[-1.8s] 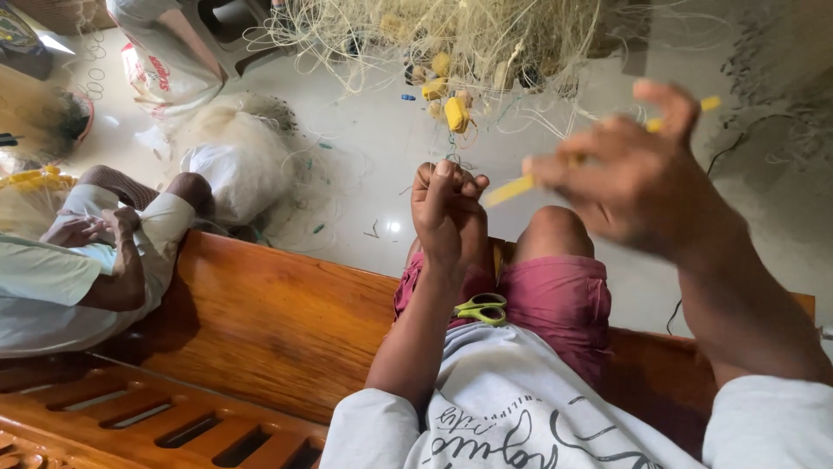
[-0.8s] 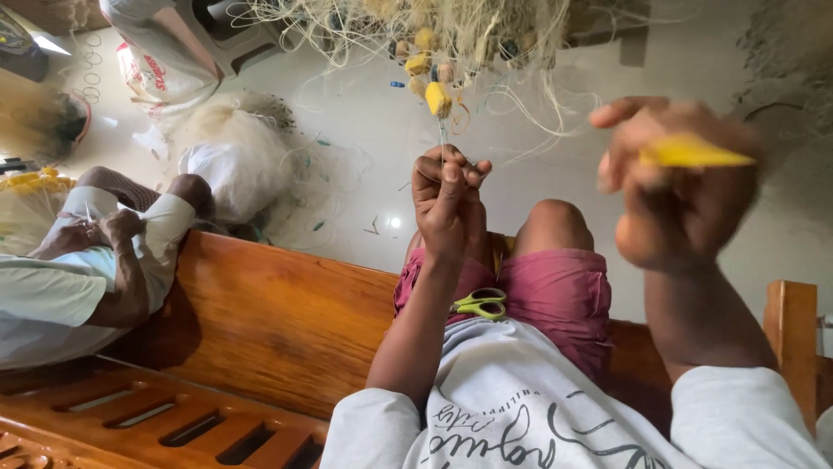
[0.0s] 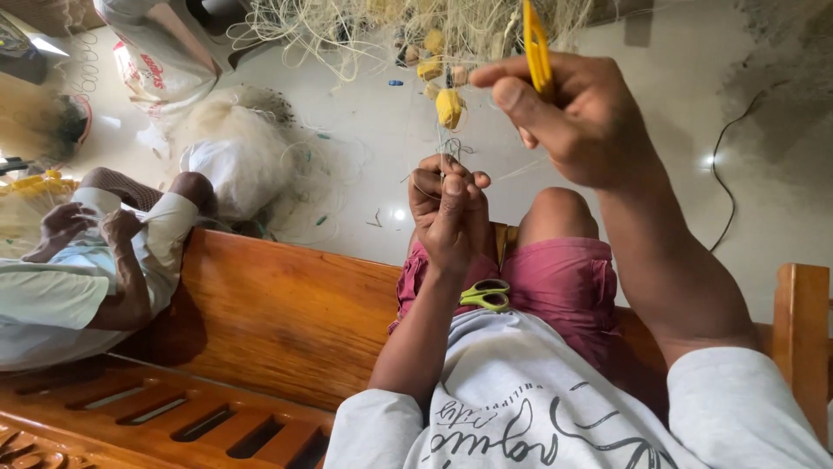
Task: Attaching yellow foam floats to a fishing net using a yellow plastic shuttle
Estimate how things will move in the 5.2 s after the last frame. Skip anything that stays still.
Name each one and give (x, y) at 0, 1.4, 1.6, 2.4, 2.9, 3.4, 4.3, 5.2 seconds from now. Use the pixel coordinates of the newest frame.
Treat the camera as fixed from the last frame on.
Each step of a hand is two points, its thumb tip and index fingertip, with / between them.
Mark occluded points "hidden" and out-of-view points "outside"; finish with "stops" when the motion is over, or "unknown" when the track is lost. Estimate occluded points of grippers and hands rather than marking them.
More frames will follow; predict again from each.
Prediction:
yellow plastic netting shuttle: (538, 59) (511, 245) (536, 149) (493, 217) (767, 275) (726, 257) (707, 181) (534, 126)
left hand: (454, 180)/(449, 198) (450, 170)/(440, 178) (443, 163)/(444, 177) (459, 170)/(474, 179) (489, 173)/(472, 179) (488, 158)/(451, 172) (420, 162)/(410, 173) (453, 157)/(441, 173)
right hand: (500, 90)/(478, 85) (522, 258)/(512, 245) (530, 147)/(529, 135) (504, 228)/(517, 234) (821, 302)/(781, 270) outside/(821, 337) (714, 188)/(685, 192) (541, 120)/(528, 114)

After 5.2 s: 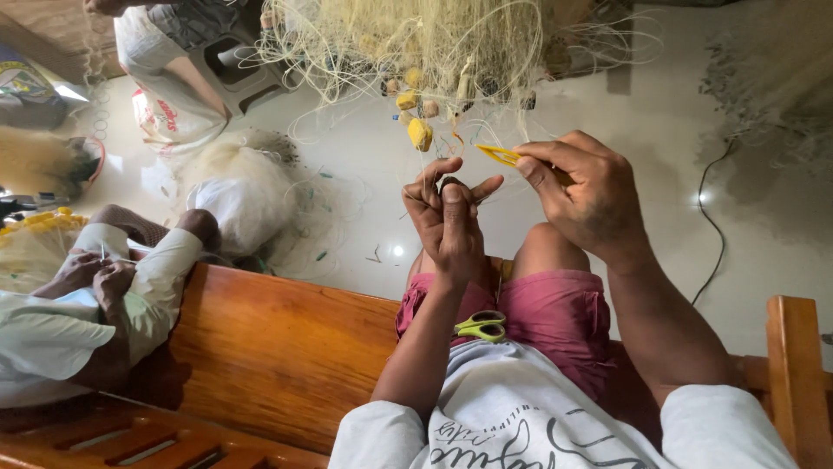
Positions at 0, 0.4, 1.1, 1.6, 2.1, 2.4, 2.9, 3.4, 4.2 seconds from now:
yellow plastic netting shuttle: (521, 162) (530, 155) (718, 352) (534, 194) (530, 188) (522, 183) (513, 172) (636, 329) (527, 321)
left hand: (450, 189)/(439, 203) (490, 190)/(477, 198) (504, 191)/(468, 199) (463, 186)/(445, 205) (451, 182)/(448, 201) (457, 180)/(447, 198) (479, 183)/(464, 203) (476, 202)/(460, 220) (468, 215)/(450, 232)
right hand: (526, 156)/(515, 151) (517, 155)/(524, 123) (709, 360)/(667, 347) (537, 194)/(526, 188) (530, 184)/(519, 182) (524, 179)/(511, 176) (524, 180)/(519, 165) (629, 338)/(617, 315) (532, 329)/(519, 324)

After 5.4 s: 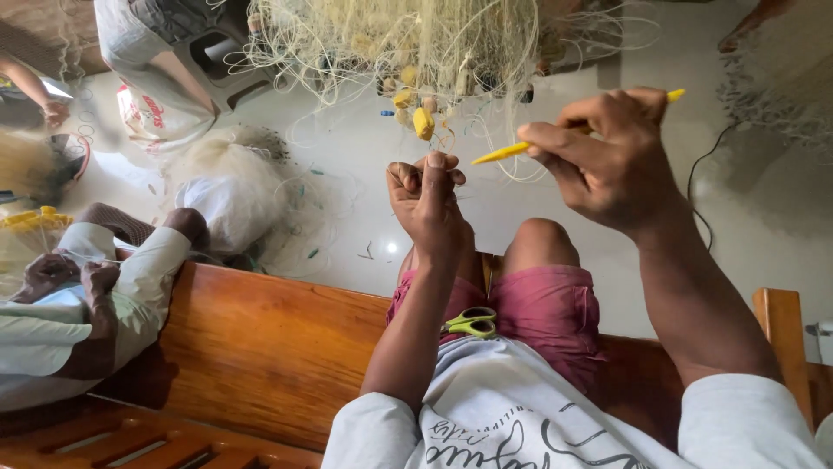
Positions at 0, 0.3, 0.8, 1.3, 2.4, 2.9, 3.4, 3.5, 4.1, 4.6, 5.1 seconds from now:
yellow plastic netting shuttle: (573, 129) (542, 128) (521, 182) (705, 301) (576, 110) (512, 136) (698, 229) (697, 252) (586, 253) (577, 223) (462, 224)
left hand: (433, 159)/(413, 187) (439, 159)/(419, 187) (487, 165)/(468, 190) (494, 182)/(458, 195) (449, 157)/(427, 187) (465, 160)/(445, 181) (482, 163)/(462, 190) (480, 165)/(459, 191) (504, 170)/(463, 195) (491, 231)/(453, 205) (423, 180)/(449, 191)
right hand: (530, 147)/(523, 133) (509, 141)/(504, 126) (512, 179)/(517, 165) (695, 313)/(678, 293) (549, 118)/(534, 120) (510, 157)/(500, 112) (700, 250)/(658, 230) (696, 268)/(656, 250) (587, 274)/(560, 269) (575, 243)/(573, 223) (498, 246)/(506, 218)

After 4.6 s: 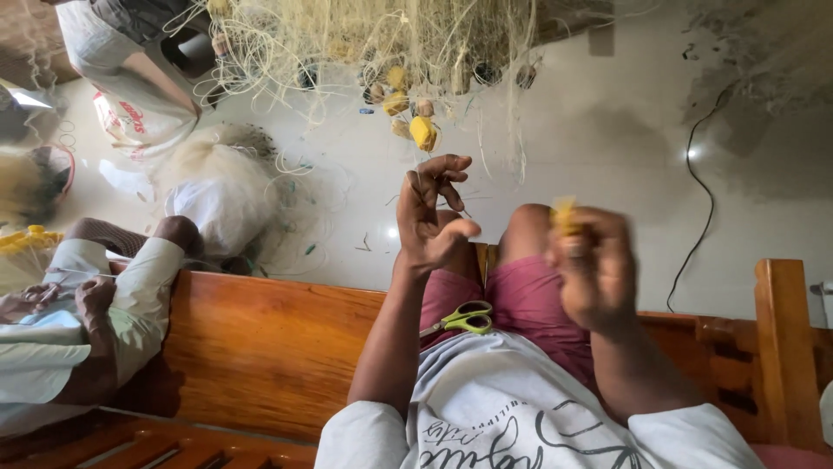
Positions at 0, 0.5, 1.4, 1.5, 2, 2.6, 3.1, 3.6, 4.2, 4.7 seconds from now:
yellow plastic netting shuttle: (566, 219) (445, 227) (382, 239) (392, 238) (410, 227) (434, 251) (446, 250) (420, 229) (423, 200) (478, 209)
green-handled scissors: (457, 320) (457, 320) (446, 312) (445, 311) (591, 213) (527, 147) (521, 155) (560, 179) (437, 323) (435, 323)
yellow foam float: (422, 133) (422, 133) (422, 133) (422, 133) (422, 133) (422, 133) (422, 133) (422, 133) (422, 133) (379, 144)
left hand: (476, 234)/(435, 207) (401, 183)/(430, 192) (318, 186)/(343, 199) (328, 185)/(353, 198) (357, 178)/(382, 193) (379, 203)/(401, 219) (393, 202)/(414, 218) (366, 179)/(386, 197) (381, 165)/(399, 176) (495, 195)/(509, 181)
right hand: (565, 240)/(561, 218) (484, 249)/(490, 220) (470, 329)/(458, 297) (471, 328)/(453, 294) (575, 223)/(603, 186) (583, 142)/(533, 116) (571, 147)/(525, 123) (567, 195)/(554, 163) (461, 311)/(437, 310) (551, 266)/(557, 237)

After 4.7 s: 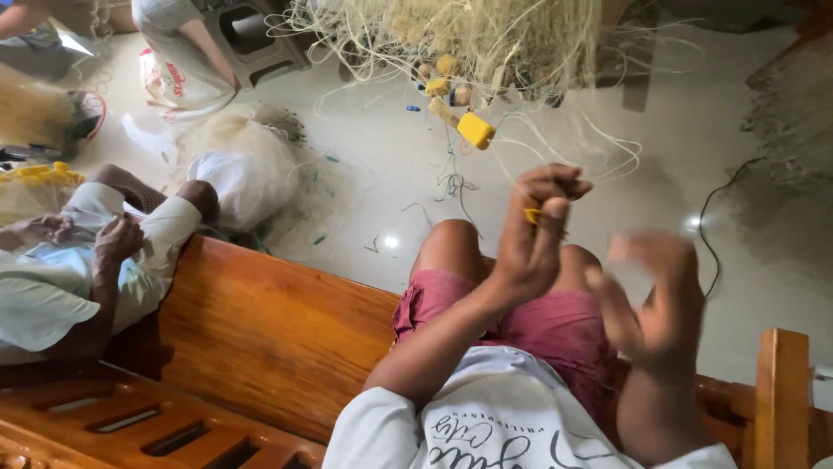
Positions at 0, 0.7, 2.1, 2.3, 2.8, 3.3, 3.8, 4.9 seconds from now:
yellow plastic netting shuttle: (532, 215) (653, 192) (723, 212) (705, 201) (620, 187) (568, 189) (502, 225) (531, 229)
yellow foam float: (475, 130) (529, 149) (496, 198) (485, 196) (446, 207) (334, 179) (392, 196) (441, 189)
left hand: (553, 204)/(566, 194) (590, 223)/(599, 218) (482, 217)/(460, 192) (474, 218)/(452, 193) (443, 224)/(419, 197) (354, 180)/(338, 149) (431, 206)/(403, 188) (474, 202)/(451, 185)
right hand: (593, 281)/(604, 255) (623, 206)/(609, 185) (720, 187)/(710, 189) (709, 176)/(695, 178) (614, 166)/(608, 167) (556, 172)/(550, 173) (482, 235)/(452, 197) (495, 210)/(493, 206)

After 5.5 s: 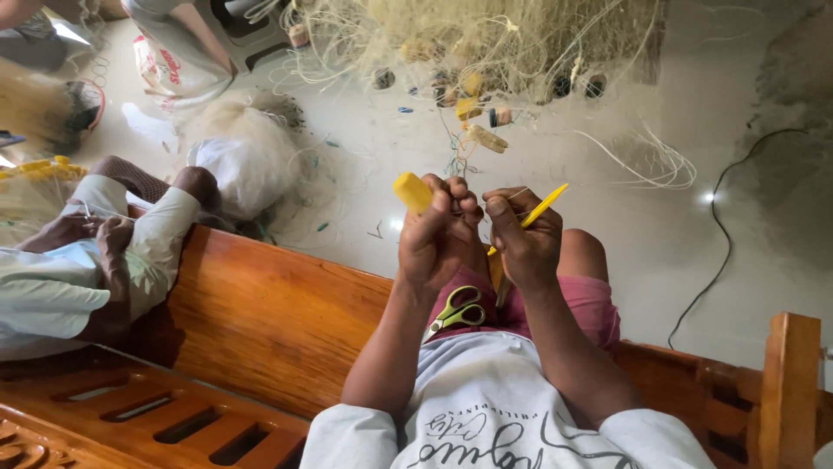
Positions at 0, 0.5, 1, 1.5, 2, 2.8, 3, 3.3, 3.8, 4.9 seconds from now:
yellow plastic netting shuttle: (528, 219) (470, 300) (459, 303) (481, 280) (567, 240) (582, 199) stops
green-handled scissors: (450, 313) (449, 317) (447, 318) (484, 291) (531, 228) (535, 190) (532, 187) stops
yellow foam float: (414, 193) (398, 158) (367, 164) (371, 191) (377, 199) (390, 198) stops
left hand: (444, 196)/(441, 193) (415, 169)/(429, 169) (395, 164)/(393, 162) (398, 184)/(394, 189) (403, 196)/(409, 206) (418, 198)/(421, 205) (423, 197)/(422, 204) stops
right hand: (492, 199)/(485, 197) (461, 317)/(460, 300) (467, 314)/(453, 299) (505, 300)/(480, 271) (554, 256)/(539, 208) (595, 213)/(541, 166) (595, 211)/(539, 164) (604, 206)/(543, 162) (600, 207)/(538, 166) (604, 197)/(543, 162)

